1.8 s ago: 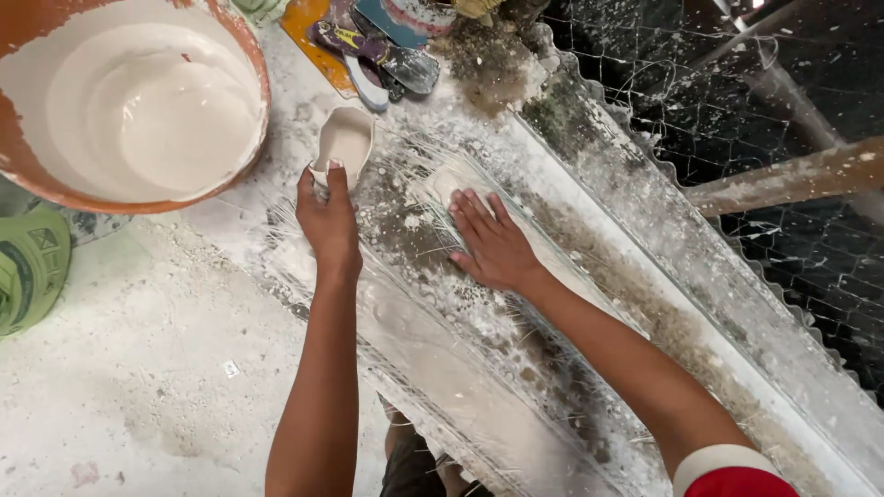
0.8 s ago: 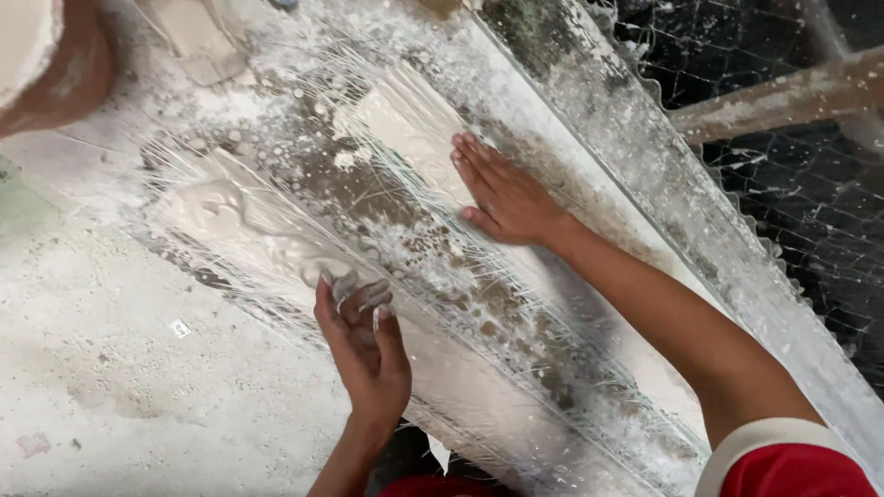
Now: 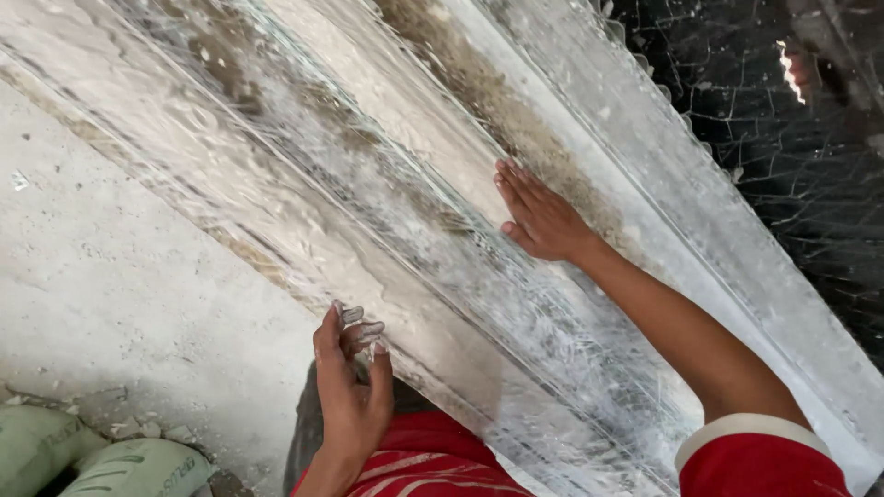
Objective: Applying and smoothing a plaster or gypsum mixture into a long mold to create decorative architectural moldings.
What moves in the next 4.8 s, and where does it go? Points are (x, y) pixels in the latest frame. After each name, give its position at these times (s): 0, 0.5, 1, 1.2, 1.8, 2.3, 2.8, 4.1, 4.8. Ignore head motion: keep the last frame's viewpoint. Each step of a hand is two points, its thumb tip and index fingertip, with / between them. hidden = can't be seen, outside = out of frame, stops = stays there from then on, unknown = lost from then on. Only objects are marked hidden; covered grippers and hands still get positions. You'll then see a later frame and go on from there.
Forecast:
left hand: (376, 351)/(335, 307) outside/(484, 489) outside outside outside outside outside (450, 467)/(408, 441) (219, 250)/(187, 220)
right hand: (502, 224)/(499, 175) (638, 351)/(635, 314) (751, 455)/(752, 419) (789, 477)/(788, 445) outside/(842, 485) outside/(836, 488) outside/(836, 489) (522, 245)/(534, 196) (307, 48)/outside

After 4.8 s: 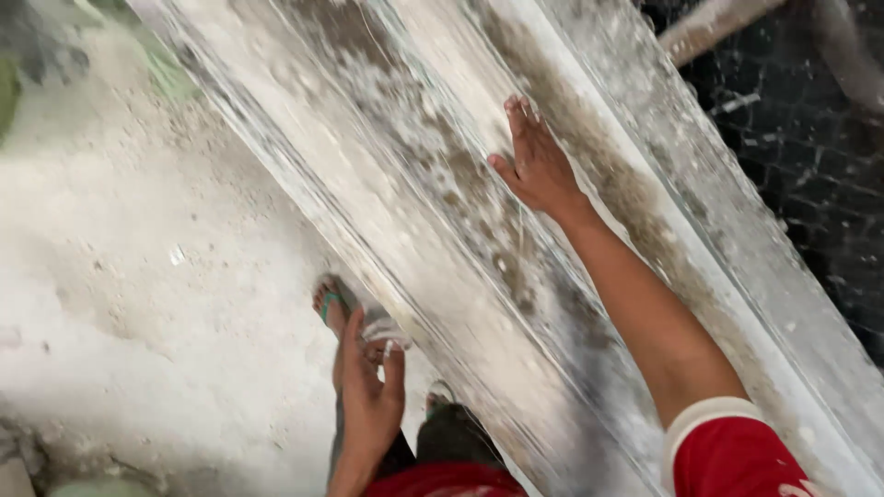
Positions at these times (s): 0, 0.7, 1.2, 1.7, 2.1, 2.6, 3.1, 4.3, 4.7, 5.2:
left hand: (397, 352)/(366, 316) (206, 198)/(187, 168) (155, 162)/(144, 139) (160, 146)/(152, 117) (137, 145)/(117, 113) (171, 200)/(145, 166) (353, 358)/(312, 316) outside outside outside
right hand: (490, 157)/(512, 101) outside (290, 30)/outside (350, 68)/(379, 21) (150, 81)/(163, 30) (211, 68)/(223, 17) (439, 296)/(436, 249) outside outside outside

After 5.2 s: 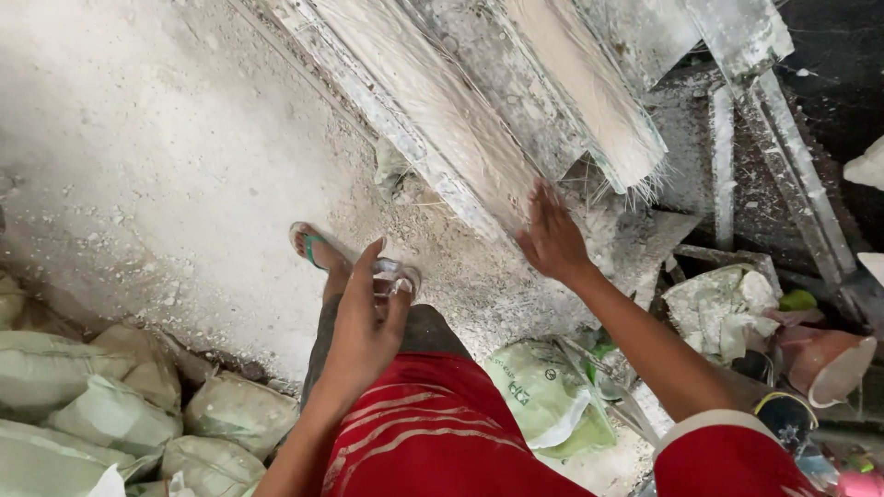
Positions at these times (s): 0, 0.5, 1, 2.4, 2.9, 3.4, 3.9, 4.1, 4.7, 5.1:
left hand: (403, 291)/(382, 243) (422, 300)/(400, 255) (393, 280)/(363, 233) outside outside outside outside outside outside outside
right hand: (519, 233)/(534, 190) (530, 234)/(538, 197) (422, 140)/(428, 86) outside outside outside outside outside outside outside

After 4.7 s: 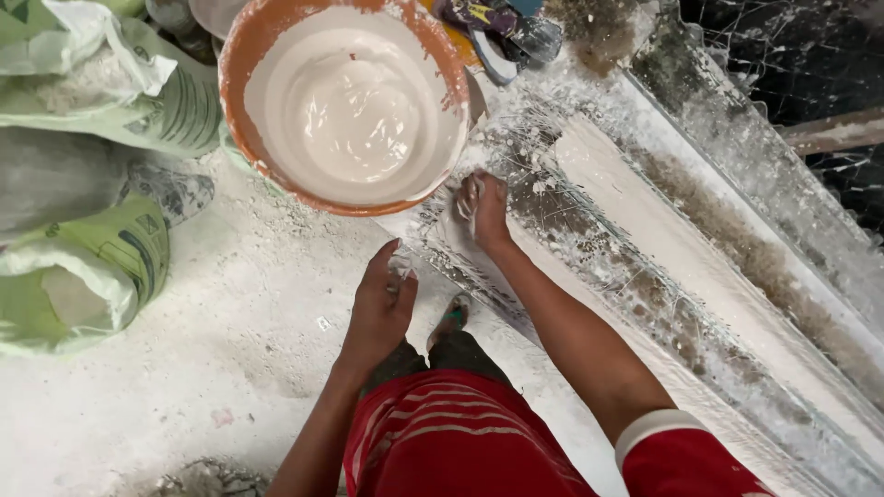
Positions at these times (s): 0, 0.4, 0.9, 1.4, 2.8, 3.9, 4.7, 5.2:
left hand: (414, 280)/(398, 243) (424, 236)/(433, 206) (449, 208)/(465, 188) (462, 214)/(466, 201) (539, 258)/(559, 290) (645, 382)/(656, 385) (708, 426)/(721, 429) (749, 447)/(758, 449)
right hand: (483, 172)/(473, 179) (420, 265)/(429, 224) (495, 280)/(525, 248) (471, 243)/(494, 208) (581, 344)/(604, 332) (667, 426)/(686, 425) (723, 471)/(738, 469) outside/(776, 496)

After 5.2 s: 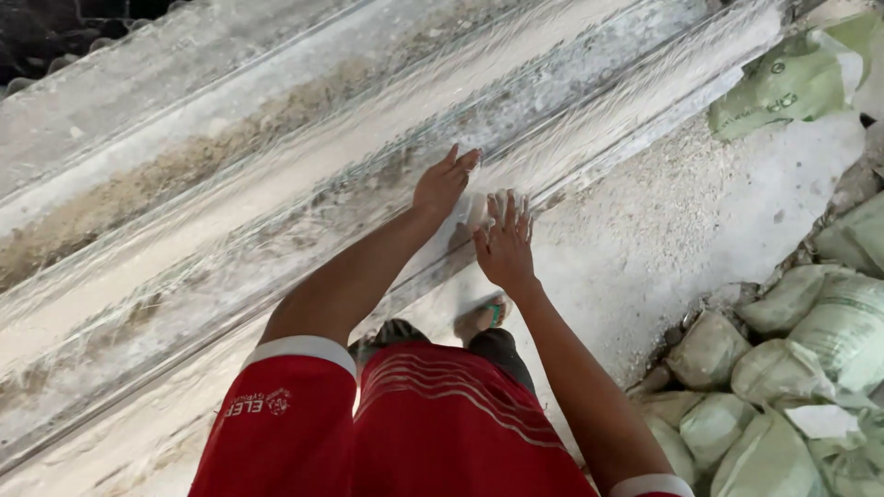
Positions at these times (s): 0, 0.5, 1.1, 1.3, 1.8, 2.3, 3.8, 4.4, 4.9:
left hand: (447, 188)/(462, 171) (562, 82)/(580, 66) (679, 3)/outside outside outside outside outside outside outside
right hand: (475, 231)/(488, 206) (630, 102)/(640, 78) outside outside outside outside outside outside outside

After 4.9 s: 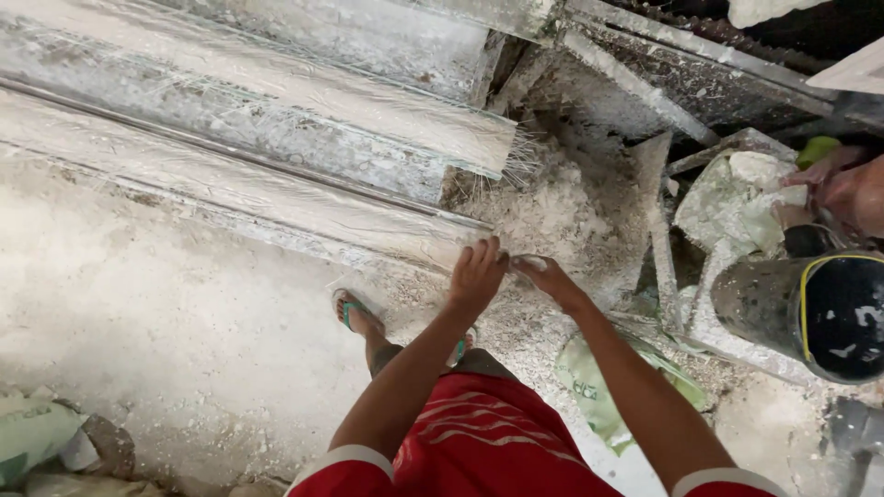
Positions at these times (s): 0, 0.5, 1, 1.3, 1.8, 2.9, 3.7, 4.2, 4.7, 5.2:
left hand: (499, 266)/(499, 254) (460, 254)/(457, 246) (361, 224)/(337, 215) (461, 281)/(451, 256) (443, 294)/(441, 257) (442, 322)/(440, 296) (387, 290)/(376, 279) (297, 257)/(286, 248) (207, 215)/(198, 208) (99, 176)/(105, 167)
right hand: (518, 259)/(514, 261) (496, 256)/(501, 242) (464, 256)/(462, 232) (468, 255)/(476, 240) (467, 270)/(466, 257) (463, 271)/(464, 253) (403, 270)/(391, 234) (297, 240)/(277, 202) (212, 198)/(184, 161) (152, 168)/(142, 129)

